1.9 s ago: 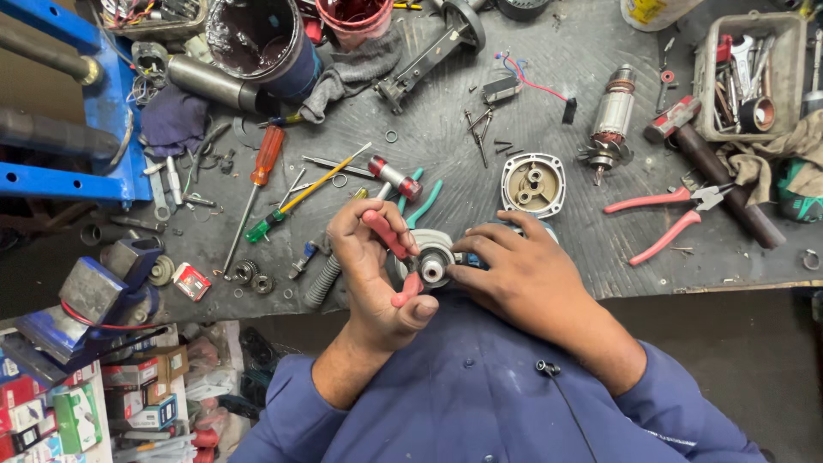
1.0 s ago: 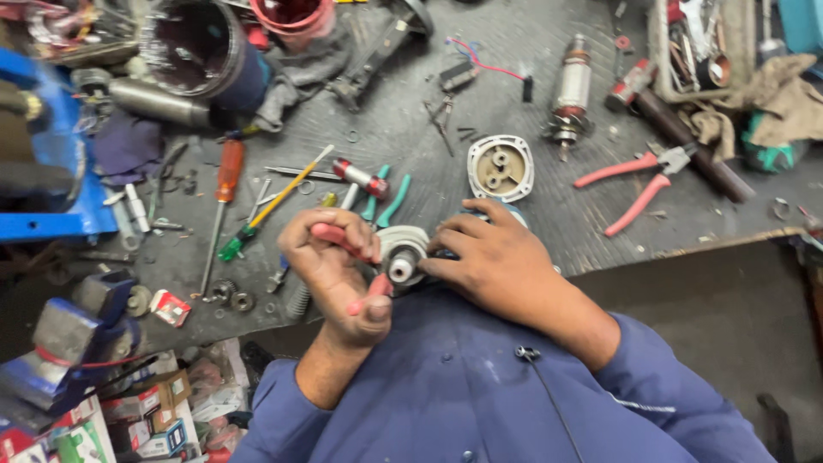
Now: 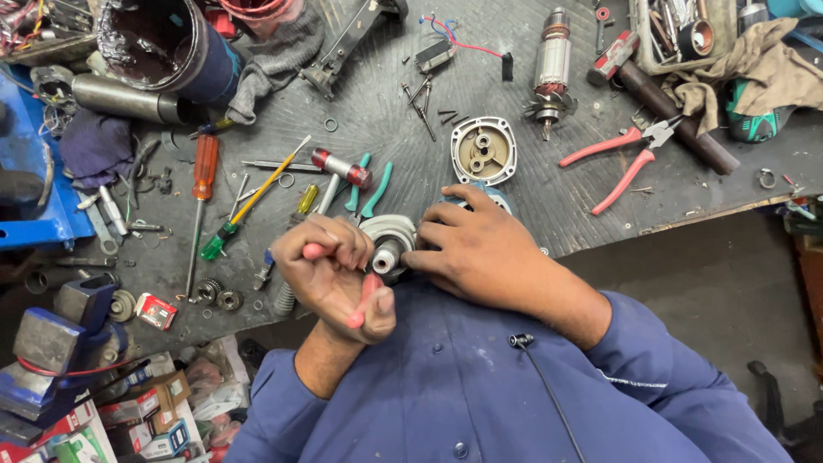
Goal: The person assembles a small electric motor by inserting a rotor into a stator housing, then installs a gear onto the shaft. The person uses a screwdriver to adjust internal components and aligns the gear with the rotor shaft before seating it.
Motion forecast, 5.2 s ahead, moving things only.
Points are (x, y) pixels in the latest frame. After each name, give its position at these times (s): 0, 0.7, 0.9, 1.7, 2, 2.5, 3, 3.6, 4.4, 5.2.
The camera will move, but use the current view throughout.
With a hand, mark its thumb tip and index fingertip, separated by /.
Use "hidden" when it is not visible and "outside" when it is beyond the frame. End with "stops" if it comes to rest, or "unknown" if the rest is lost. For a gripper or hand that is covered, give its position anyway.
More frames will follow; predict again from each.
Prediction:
red-handled circlip pliers: (360, 283) (350, 264) (345, 253) (330, 241) (330, 241) (330, 241) (343, 262) (353, 267) (353, 268) (358, 316)
green-handled screwdriver with yellow shaft: (252, 201) (252, 201) (252, 201) (251, 195) (226, 174) (530, 238) (466, 240) (411, 238) (323, 234) hidden
left hand: (390, 288)/(331, 239) (368, 312)/(299, 203) (368, 291)/(293, 184) (218, 244)/(199, 229) (193, 242)/(124, 232) (352, 291)/(295, 174) (351, 245)/(314, 204) (356, 239)/(319, 217) (354, 235)/(317, 228) (380, 272)/(348, 255)
right hand: (428, 277)/(407, 258) (423, 278)/(419, 264) (432, 232)/(430, 204) (296, 284)/(279, 140) (306, 262)/(276, 152) (749, 245)/(658, 228) (527, 237)/(462, 265) (356, 242)/(362, 275) (372, 261)/(362, 263) (350, 260)/(332, 282)

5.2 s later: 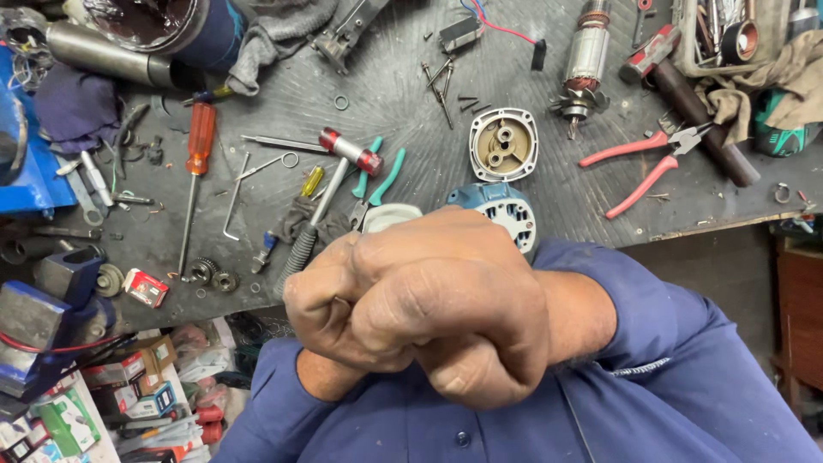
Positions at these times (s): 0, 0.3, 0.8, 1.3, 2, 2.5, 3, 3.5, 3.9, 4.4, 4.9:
red-handled circlip pliers: (378, 330) (380, 354) (370, 288) (375, 290) (337, 246) (347, 249) (352, 248) (339, 239) (325, 227) (320, 226) (329, 223)
left hand: (411, 295)/(377, 275) (410, 322)/(370, 272) (395, 299)/(335, 236) (394, 318)/(324, 240) (377, 292)/(304, 201) (386, 299)/(315, 202) (399, 296)/(333, 210) (400, 308)/(331, 214) (403, 315)/(334, 209) (402, 301)/(328, 198) (417, 297)/(341, 193)
right hand: (435, 353)/(386, 341) (450, 382)/(381, 356) (437, 384)/(394, 348) (440, 381)/(401, 351) (444, 337)/(420, 319) (429, 355)/(399, 346) (443, 347)/(412, 336) (438, 338)/(409, 339) (449, 334)/(421, 338) stops

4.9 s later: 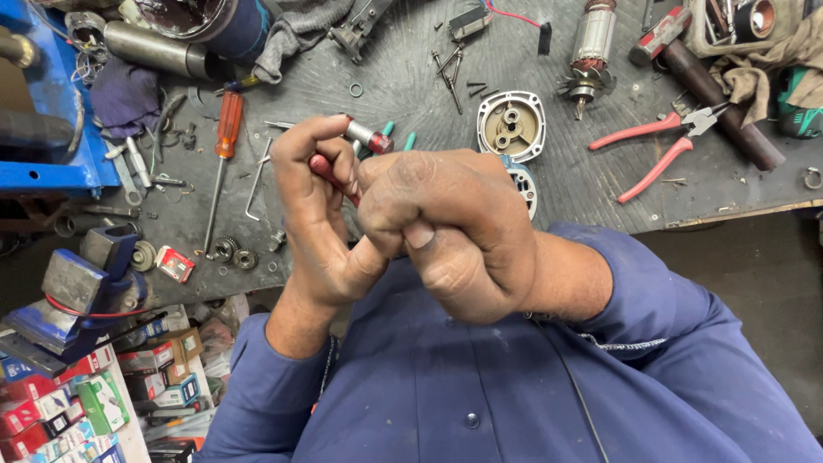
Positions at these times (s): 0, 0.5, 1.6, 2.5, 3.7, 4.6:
red-handled circlip pliers: (329, 172) (334, 177) (340, 177) (367, 244) (362, 247) (368, 264)
left hand: (401, 228)/(335, 132) (404, 241)/(338, 139) (383, 217)/(340, 137) (379, 231)/(348, 199) (384, 230)/(351, 210) (400, 258)/(361, 202)
right hand: (418, 229)/(393, 235) (420, 238)/(397, 246) (401, 230)/(380, 239) (388, 275)/(370, 270) (353, 211)/(426, 221) (383, 213)/(378, 226)

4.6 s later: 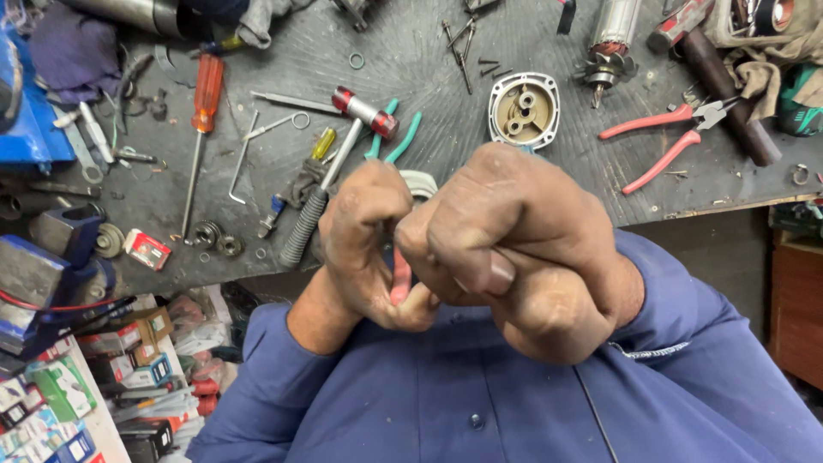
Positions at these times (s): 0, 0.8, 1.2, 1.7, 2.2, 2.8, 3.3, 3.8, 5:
red-handled circlip pliers: (400, 273) (391, 199) (307, 217) (283, 174) stops
green-handled screwdriver with yellow shaft: hidden hidden (453, 224) (492, 249) (474, 258) (457, 261) (414, 224) (463, 209) (583, 201)
silver gear housing with spindle: (418, 188) (418, 188) (418, 188) (418, 188) (386, 211) (382, 213) (385, 211) (389, 214) (361, 231)
left hand: (442, 271)/(406, 212) (426, 227)/(354, 139) (320, 186)/(217, 120) (376, 233)/(355, 158) (422, 243)/(369, 165) (422, 244)/(363, 170) (421, 244)/(361, 170) (426, 245)/(360, 169) outside
right hand: (510, 267)/(474, 267) (505, 312)/(539, 298) (560, 324)/(567, 305) (669, 316)/(649, 317) (688, 376)/(589, 350) (501, 453)/(497, 410) (439, 339)/(412, 333) (544, 302)/(536, 315) outside/(653, 216)

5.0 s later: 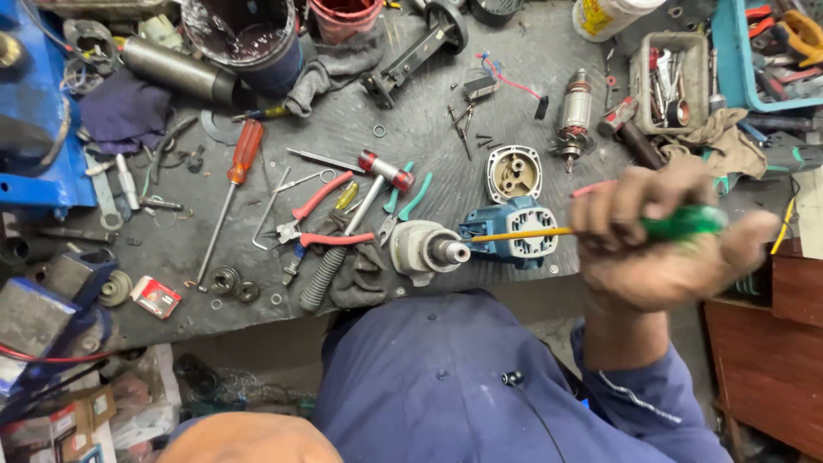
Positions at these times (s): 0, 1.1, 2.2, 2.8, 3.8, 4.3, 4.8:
green-handled screwdriver with yellow shaft: (585, 231) (232, 191) stops
silver gear housing with spindle: (426, 250) (413, 265) (359, 300) (288, 358) outside outside outside
left hand: outside (331, 278)/(317, 234) (285, 293)/(357, 260) (304, 399)/(289, 380) outside outside outside
right hand: (780, 224)/(655, 222) (433, 263)/(455, 248) (383, 385)/(441, 283) outside/(253, 344) outside outside outside

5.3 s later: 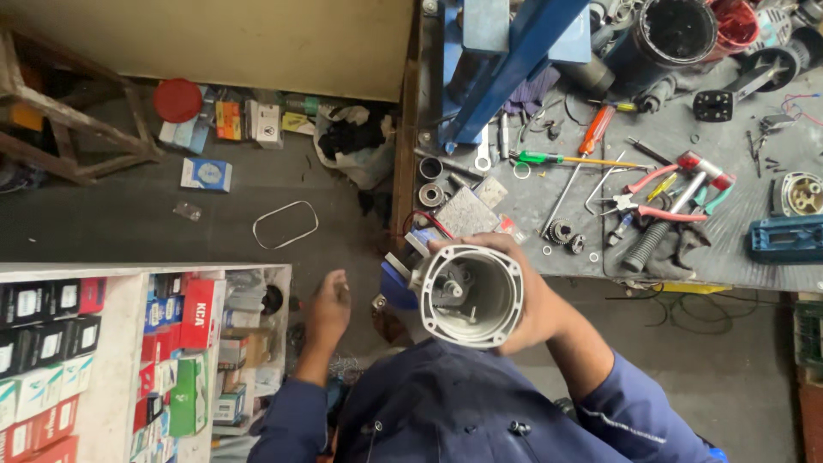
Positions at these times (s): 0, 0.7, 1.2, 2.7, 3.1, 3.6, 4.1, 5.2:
silver gear housing with spindle: (469, 295) (462, 297) (455, 296) (461, 289) (454, 306) (451, 298) (463, 295) (651, 359)
steel bench vise handle: (382, 306) (410, 323) (396, 339) (330, 256) stops
left hand: (353, 265)/(347, 249) (449, 315)/(457, 326) (355, 323)/(415, 332) (467, 327)/(442, 250) (456, 338)/(454, 264) (479, 325)/(451, 260) (469, 329)/(444, 258) (628, 304)/(619, 295)
right hand: (483, 356)/(471, 239) (450, 314)/(467, 285) (448, 308)/(454, 288) (463, 312)/(470, 287) (463, 320)/(448, 305) (449, 314)/(468, 299) (466, 338)/(462, 277) (645, 331)/(644, 295)

